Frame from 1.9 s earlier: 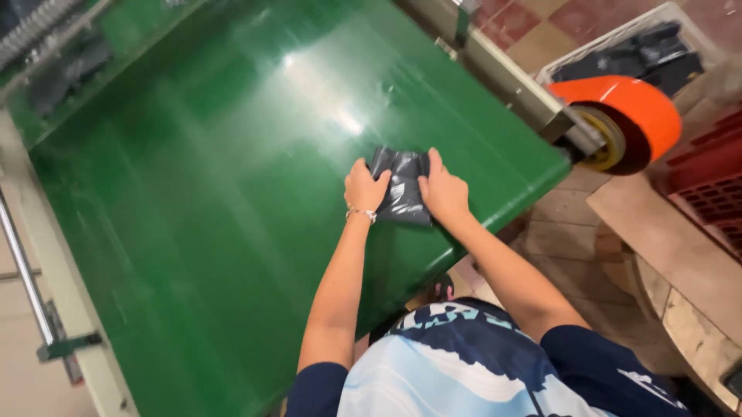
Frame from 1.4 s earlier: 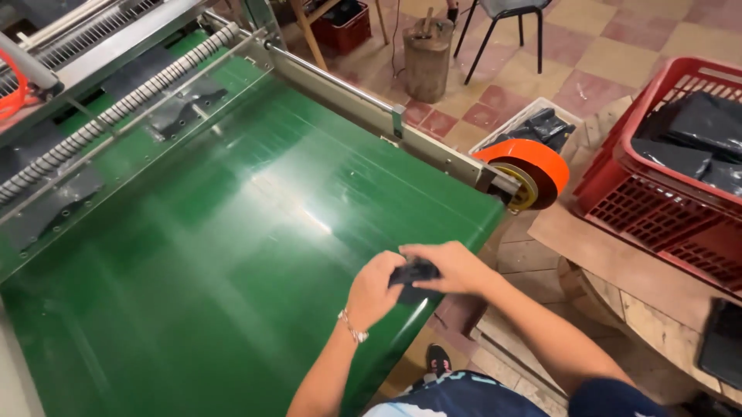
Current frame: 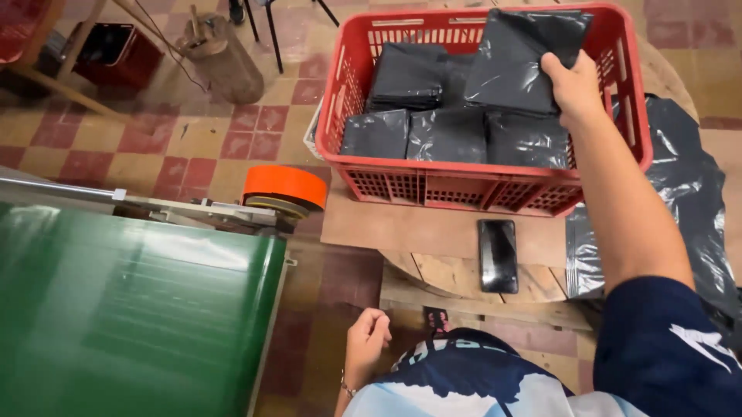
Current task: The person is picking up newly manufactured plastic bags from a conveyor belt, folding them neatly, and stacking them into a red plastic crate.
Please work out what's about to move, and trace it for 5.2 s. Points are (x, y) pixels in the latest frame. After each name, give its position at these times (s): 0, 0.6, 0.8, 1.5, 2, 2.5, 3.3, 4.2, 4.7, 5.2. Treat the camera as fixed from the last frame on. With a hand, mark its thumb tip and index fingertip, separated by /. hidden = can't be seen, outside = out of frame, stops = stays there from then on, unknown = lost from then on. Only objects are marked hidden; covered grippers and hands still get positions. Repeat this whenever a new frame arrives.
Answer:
folded black plastic bag bundle: (524, 61) (482, 79) (475, 83) hidden hidden hidden hidden hidden hidden hidden
black plastic bag: hidden outside outside outside outside outside outside (102, 365) (107, 392) (115, 388)
left hand: (384, 318)/(388, 327) (372, 336)/(374, 341) (364, 342)/(367, 348) outside outside outside outside (99, 373)/(96, 376) outside/(123, 409) outside
right hand: (544, 59)/(545, 53) (491, 71)/(516, 65) (480, 55)/(511, 32) (230, 322)/(222, 298) (235, 317)/(241, 284) (237, 316)/(244, 289) (171, 326)/(162, 317) (129, 300)/(122, 290) (174, 323)/(159, 334) (192, 314)/(177, 322)

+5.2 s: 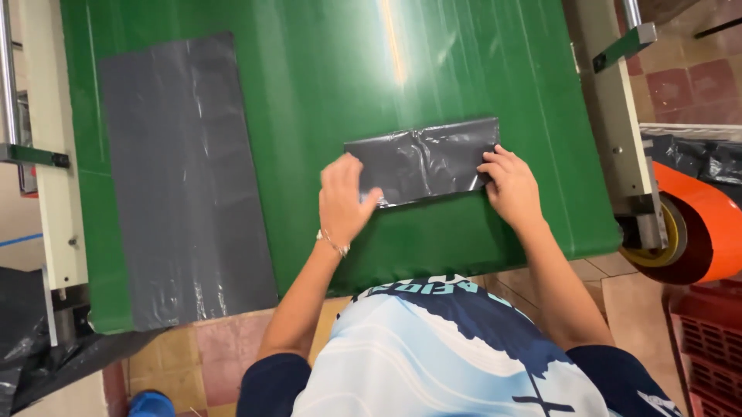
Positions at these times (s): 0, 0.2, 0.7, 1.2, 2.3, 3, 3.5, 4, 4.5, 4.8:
black plastic bag: (422, 162) (425, 161) (453, 171) (460, 163) (447, 175) stops
black plastic bag: (185, 180) (185, 180) (185, 180) (185, 180) (160, 159) (197, 112) (175, 143) (178, 126) (166, 139) (167, 151)
left hand: (377, 194)/(360, 168) (383, 204)/(379, 200) (424, 137)/(428, 171) (436, 158)/(415, 140) (111, 212)/(106, 202) (117, 65)/(89, 53) (65, 105)/(140, 111) (32, 130)/(84, 118) (96, 100)/(181, 117) (48, 135)/(96, 130)
right hand: (490, 181)/(481, 171) (451, 199)/(436, 171) (453, 218)/(445, 205) (490, 202)/(498, 193) (234, 205)/(231, 198) (217, 54)/(223, 26) (196, 100)/(182, 94) (202, 58)/(204, 44) (173, 102)/(165, 96) (208, 160)/(195, 158)

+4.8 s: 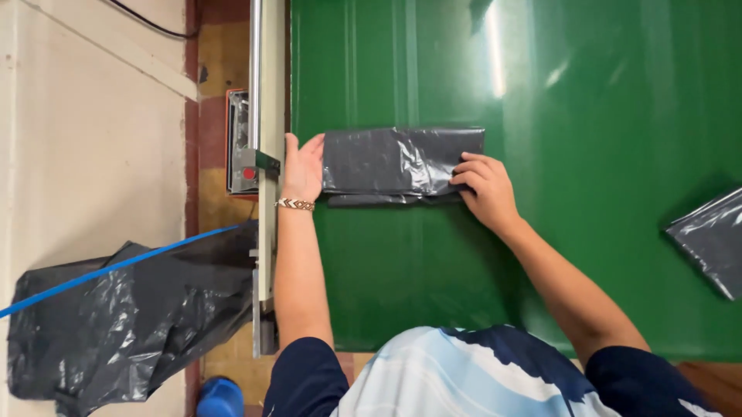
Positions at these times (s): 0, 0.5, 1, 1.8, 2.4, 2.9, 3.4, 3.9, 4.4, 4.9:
black plastic bag: (711, 240) (711, 240) (711, 240) (711, 240) (711, 240) (728, 238) (712, 247) outside outside outside
black plastic bag: (402, 164) (409, 163) (410, 171) (457, 212) (591, 244) outside (728, 249) outside outside outside
left hand: (292, 134)/(326, 132) (370, 200)/(365, 188) (370, 210)/(365, 211) (419, 203)/(411, 204) (566, 234)/(550, 225) (726, 211)/(701, 203) (706, 214)/(697, 191) outside outside outside
right hand: (458, 183)/(454, 181) (465, 189)/(461, 186) (393, 230)/(382, 196) (471, 232)/(464, 223) (586, 255)/(603, 237) outside outside outside outside outside

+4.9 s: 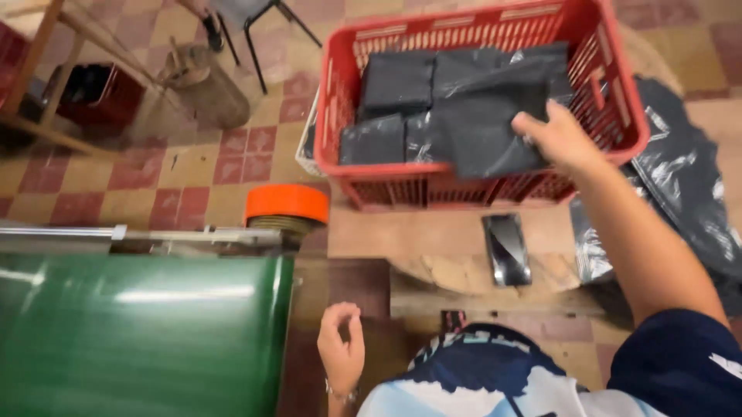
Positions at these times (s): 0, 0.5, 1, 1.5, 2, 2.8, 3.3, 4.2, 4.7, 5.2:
black plastic bag: (493, 127) (532, 76) (521, 69) hidden hidden hidden hidden hidden hidden hidden
black plastic bag: (493, 125) (532, 72) (519, 66) hidden hidden hidden hidden hidden hidden hidden
left hand: (351, 318)/(352, 309) (390, 286)/(384, 276) (395, 285)/(385, 271) outside/(281, 372) outside outside outside outside outside outside
right hand: (515, 116)/(526, 113) (544, 64)/(557, 64) (504, 72)/(515, 43) (400, 93)/(383, 85) (297, 300)/(267, 309) (254, 368)/(249, 386) (256, 359)/(258, 355) (257, 349)/(267, 318) (238, 355)/(239, 359) (140, 338)/(148, 337)

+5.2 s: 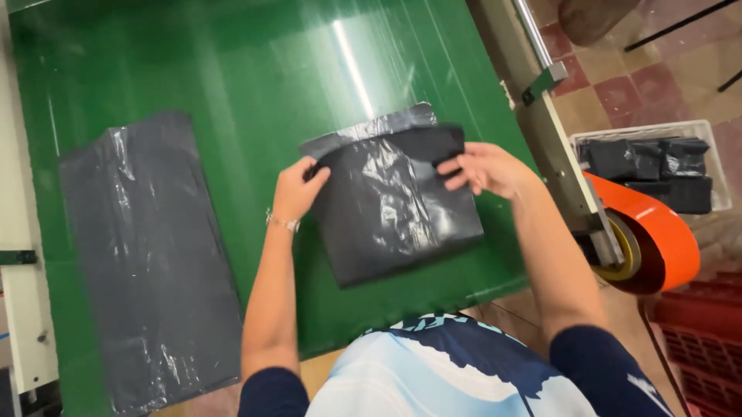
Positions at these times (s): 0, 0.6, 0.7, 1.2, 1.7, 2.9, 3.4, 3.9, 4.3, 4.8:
black plastic bag: (394, 197) (400, 185) (402, 186) (400, 232) (392, 241) (417, 254) (420, 234) stops
black plastic bag: (148, 264) (148, 264) (148, 264) (148, 264) (148, 264) (148, 264) (148, 264) (148, 264) (171, 259) (181, 252)
left hand: (329, 174)/(320, 172) (326, 156)/(311, 150) (335, 162)/(313, 150) (314, 193)/(353, 192) (330, 231)/(312, 214) (389, 289)/(383, 286) (385, 228)/(376, 230) (299, 259)/(283, 252) (211, 285)/(184, 254) (214, 299)/(197, 260)
right hand: (458, 158)/(450, 159) (411, 142)/(423, 101) (409, 143)/(418, 116) (422, 180)/(422, 178) (449, 242)/(444, 236) (387, 293)/(376, 285) (433, 242)/(429, 253) (449, 258)/(450, 248) (233, 393)/(199, 358) (235, 382)/(204, 362)

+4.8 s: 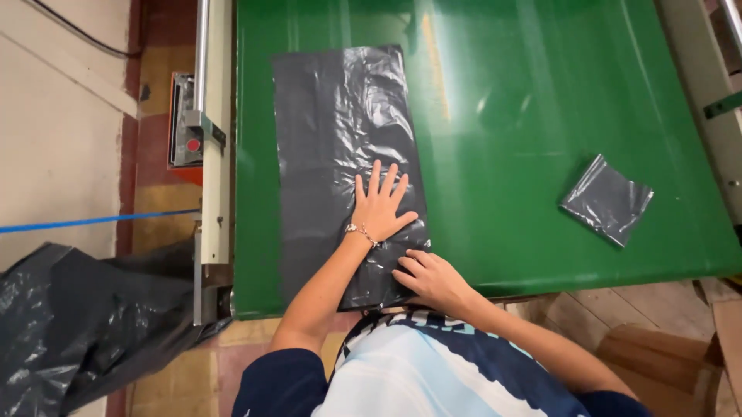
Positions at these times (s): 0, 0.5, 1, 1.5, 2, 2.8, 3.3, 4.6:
black plastic bag: (351, 176) (333, 124) (340, 100) (337, 90) (331, 93) (335, 94) (333, 122) (370, 149)
left hand: (417, 216)/(405, 178) (283, 125)/(317, 152) (288, 135)/(282, 139) (289, 155)/(276, 141) (281, 155)/(277, 145) (280, 91)/(319, 106) (297, 132)/(276, 117) (329, 149)/(343, 170)
right hand: (410, 302)/(394, 274) (395, 151)/(392, 141) (387, 50)/(393, 48) (402, 144)/(419, 126) (410, 125)/(416, 112) (380, 71)/(379, 60) (386, 153)/(385, 141) (386, 196)/(380, 193)

